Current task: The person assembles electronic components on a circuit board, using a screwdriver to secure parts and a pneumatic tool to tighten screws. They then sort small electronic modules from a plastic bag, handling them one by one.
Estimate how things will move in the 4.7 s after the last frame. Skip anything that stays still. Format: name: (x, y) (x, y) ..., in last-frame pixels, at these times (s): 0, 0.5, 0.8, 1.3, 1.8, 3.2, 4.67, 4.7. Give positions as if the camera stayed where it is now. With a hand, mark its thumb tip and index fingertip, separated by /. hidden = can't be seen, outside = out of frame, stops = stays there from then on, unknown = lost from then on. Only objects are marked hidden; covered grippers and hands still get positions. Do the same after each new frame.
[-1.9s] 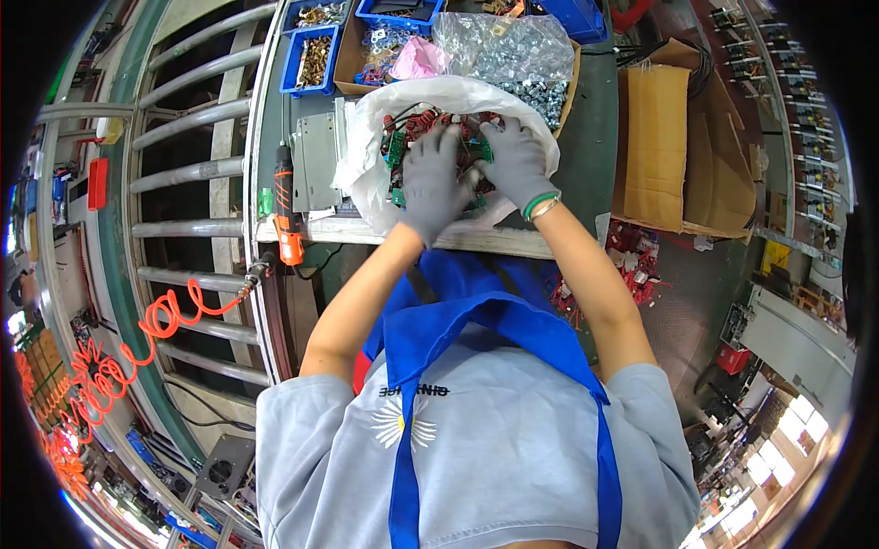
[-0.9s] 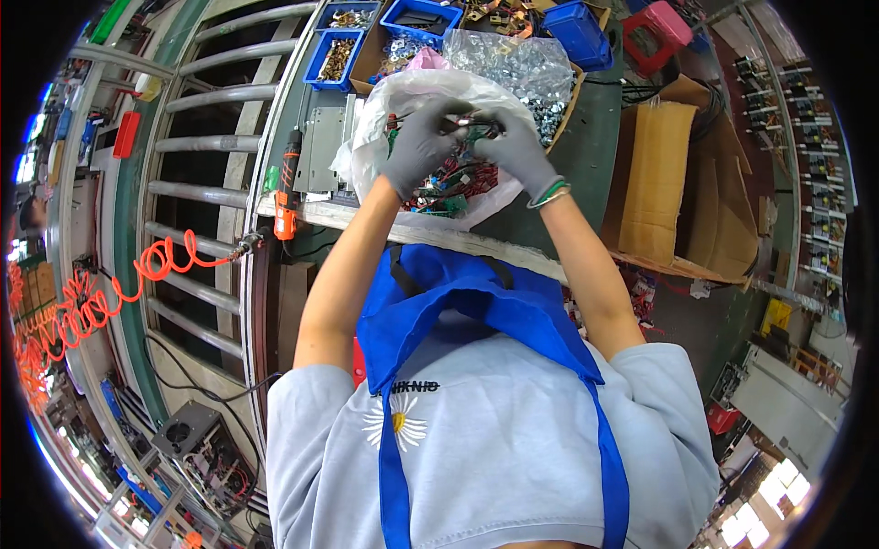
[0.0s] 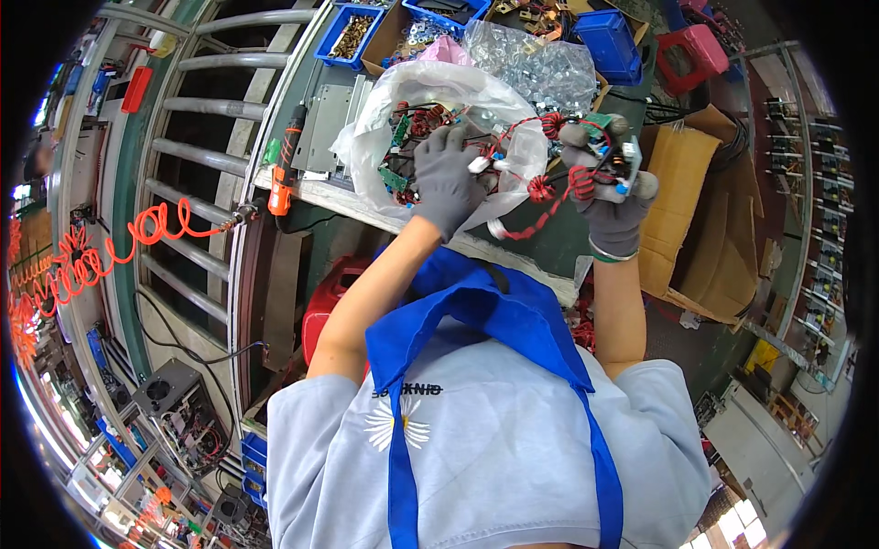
green circuit module with red wires: (599, 158) (643, 193) (596, 195) (599, 215) (586, 233) (560, 229) hidden hidden
green circuit module with red wires: hidden (408, 133) (495, 162) (569, 206) (566, 220) (532, 237) stops
green circuit module with red wires: hidden hidden hidden hidden hidden hidden (589, 218) (606, 226)
left hand: (482, 171)/(472, 147) (378, 109)/(403, 116) (467, 126)/(493, 133) (568, 192)/(580, 198) (570, 223)/(574, 201) (452, 177)/(454, 159) (486, 166)/(491, 148) (487, 166)/(490, 149)
right hand: (643, 186)/(609, 123) (676, 231)/(670, 170) (613, 219)/(622, 183) (597, 235)/(615, 206) (588, 255)/(599, 221) (575, 255)/(577, 239) (631, 228)/(629, 199) (645, 239)/(645, 209)

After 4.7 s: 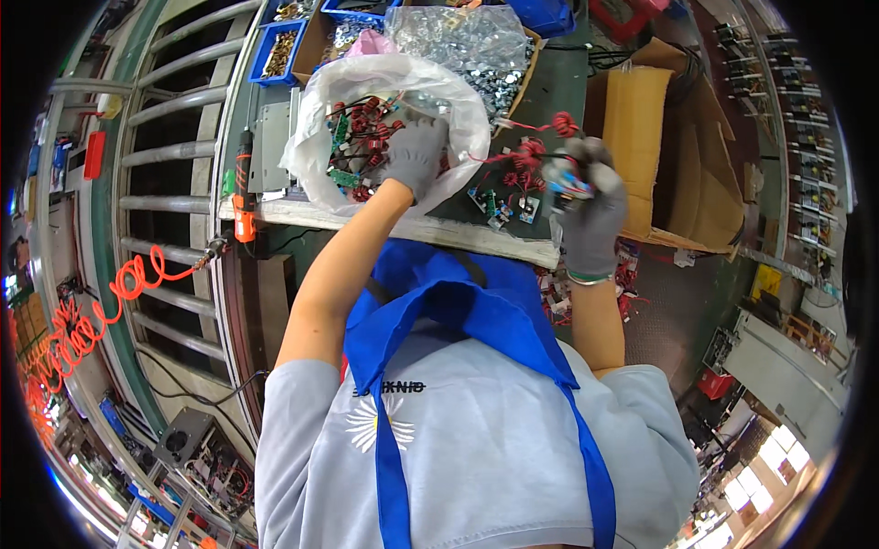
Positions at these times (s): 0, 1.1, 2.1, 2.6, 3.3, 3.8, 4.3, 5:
green circuit module with red wires: (564, 174) (513, 166) (524, 193) hidden hidden hidden hidden hidden
green circuit module with red wires: hidden hidden (422, 161) (524, 187) hidden hidden hidden hidden
green circuit module with red wires: hidden hidden hidden (355, 149) (441, 140) (550, 158) (525, 175) hidden
green circuit module with red wires: hidden hidden hidden hidden hidden (347, 161) (335, 146) (437, 185)
left hand: (438, 146)/(438, 129) (496, 201)/(508, 143) (398, 160)/(404, 164) (367, 147)/(349, 160) (384, 175)/(361, 151) (389, 192)/(381, 179) (295, 141)/(299, 130) (401, 161)/(400, 144)
right hand: (606, 177)/(599, 146) (531, 171)/(518, 134) (416, 175)/(417, 147) (519, 204)/(522, 172) (493, 129)/(462, 127) (612, 165)/(581, 149) (524, 196)/(524, 178) (439, 189)/(435, 153)

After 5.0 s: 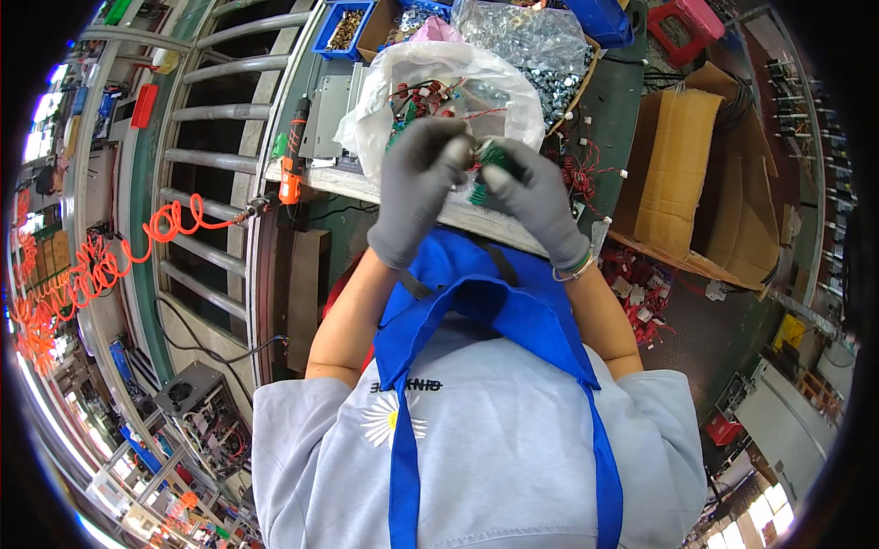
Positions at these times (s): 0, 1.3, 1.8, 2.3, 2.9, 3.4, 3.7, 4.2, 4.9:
green circuit module with red wires: (488, 167) (531, 202) (545, 189) hidden hidden hidden hidden hidden hidden
green circuit module with red wires: hidden hidden hidden (436, 107) (560, 184) hidden hidden hidden hidden
green circuit module with red wires: hidden hidden hidden hidden (404, 130) (502, 156) (546, 178) hidden hidden
left hand: (456, 139)/(455, 124) (531, 245)/(554, 210) (454, 172)/(452, 162) (413, 92)/(424, 95) (417, 161)/(405, 147) (475, 168)/(471, 137) (449, 167)/(445, 154) (448, 162)/(440, 162) (418, 130)/(401, 106)
right hand: (489, 171)/(488, 138) (561, 185)/(548, 153) (564, 191)/(577, 164) (514, 174)/(523, 134) (565, 180)/(554, 185) (516, 157)/(500, 156) (565, 157)/(554, 149) (551, 192)/(552, 168) (576, 177)/(581, 168)

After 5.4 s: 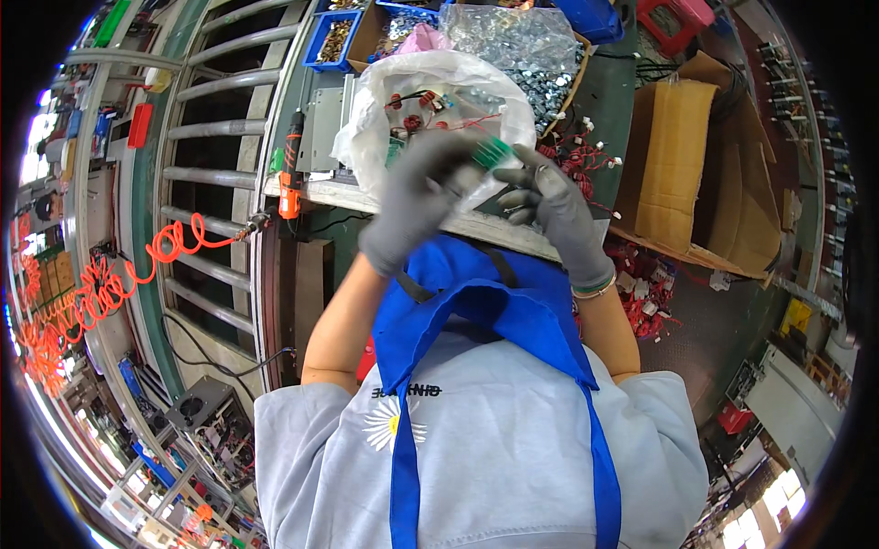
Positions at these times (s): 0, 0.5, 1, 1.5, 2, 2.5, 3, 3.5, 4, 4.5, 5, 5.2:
green circuit module with red wires: (490, 151) (540, 193) hidden hidden hidden hidden hidden hidden hidden hidden hidden hidden
green circuit module with red wires: hidden (405, 151) (405, 156) (504, 166) (550, 190) hidden hidden hidden hidden hidden hidden hidden
green circuit module with red wires: hidden hidden hidden (453, 143) (453, 143) (445, 143) (444, 144) (470, 143) (610, 147) hidden hidden hidden
green circuit module with red wires: hidden hidden hidden hidden hidden hidden hidden hidden (349, 141) (483, 190) (461, 194) (494, 181)
green circuit module with red wires: hidden hidden hidden (417, 103) (417, 103) (417, 103) (417, 103) (417, 103) (417, 103) (417, 103) (453, 139) (424, 106)
left hand: (477, 177)/(478, 142) (404, 164)/(381, 136) (405, 159)/(384, 132) (440, 173)/(420, 150) (418, 151)/(421, 144) (444, 191)/(444, 179) (442, 180)/(435, 152) (439, 161)/(442, 137) (366, 129)/(375, 123) (464, 194)/(471, 175) (455, 128)/(462, 133) (415, 100)/(429, 98)
right hand: (546, 172)/(519, 154) (557, 190)/(558, 172) (526, 191)/(538, 160) (495, 160)/(472, 166) (551, 186)/(575, 166) (451, 149)/(443, 170) (451, 143)/(447, 158) (474, 162)/(466, 154) (595, 156)/(585, 143) (472, 196)/(474, 162) (494, 186)/(481, 172) (518, 190)/(505, 175)

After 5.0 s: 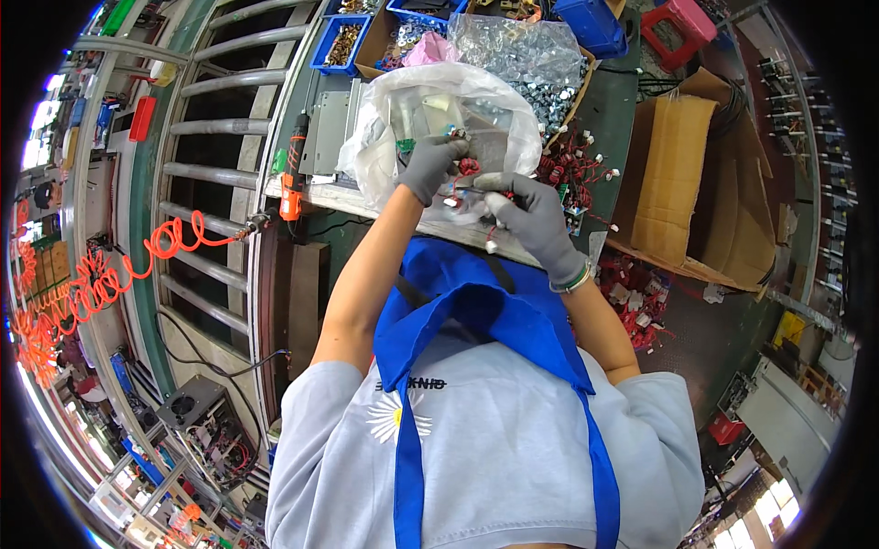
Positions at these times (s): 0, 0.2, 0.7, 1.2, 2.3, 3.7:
white plastic bag: (441, 140) (441, 140) (441, 140) (441, 140) (441, 140) (417, 126)
green circuit module with red wires: (464, 203) (498, 191) (557, 176) hidden hidden hidden
green circuit module with red wires: (460, 148) (435, 115) (374, 168) (520, 209) hidden hidden
green circuit module with red wires: (405, 148) (405, 148) (405, 148) (405, 148) (433, 134) (652, 185)
left hand: (460, 138)/(466, 142) (424, 108)/(436, 107) (371, 158)/(386, 153) (516, 233)/(514, 227) (439, 148)/(437, 120) (361, 159)/(352, 152)
right hand: (497, 196)/(484, 182) (520, 201)/(508, 186) (600, 184)/(592, 165) (519, 215)/(507, 195) (554, 201)/(557, 169) (644, 208)/(660, 186)

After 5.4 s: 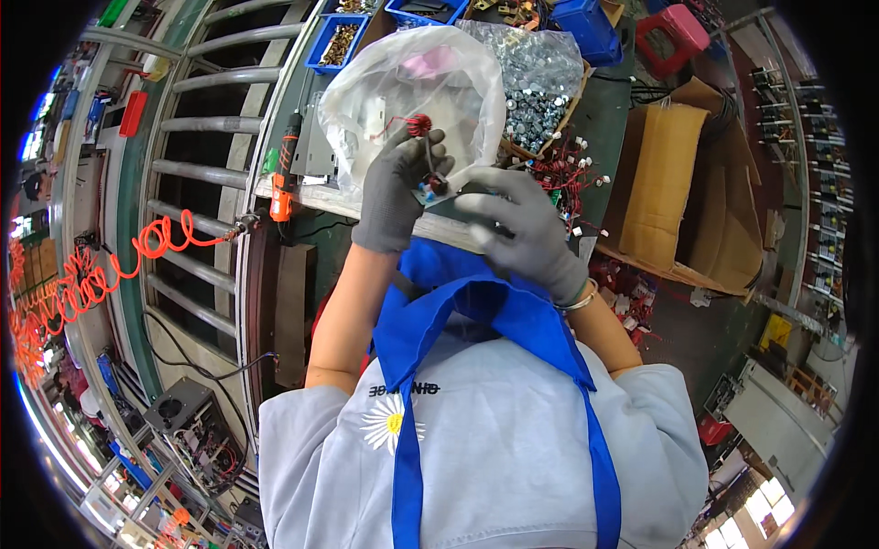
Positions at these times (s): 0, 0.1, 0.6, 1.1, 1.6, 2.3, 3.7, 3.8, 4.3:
green circuit module with red wires: (427, 158) (417, 151) (402, 124) (453, 144) (406, 111) (394, 148) (411, 141) stops
green circuit module with red wires: hidden hidden hidden hidden hidden (542, 180) (437, 123) stops
left hand: (408, 135)/(431, 126) (398, 132)/(419, 125) (406, 118)/(404, 105) (425, 108)/(459, 103) (384, 97)/(405, 92) (364, 123)/(363, 115) (333, 151)/(360, 136) (355, 145)/(385, 133) (418, 150)/(449, 151)
right hand: (486, 222)/(473, 201) (506, 212)/(499, 190) (554, 190)/(552, 180) (546, 139)/(535, 124) (554, 146)/(556, 124) (548, 185)/(554, 171) (578, 114)/(566, 101) (614, 140)/(608, 127) (545, 183)/(533, 170)

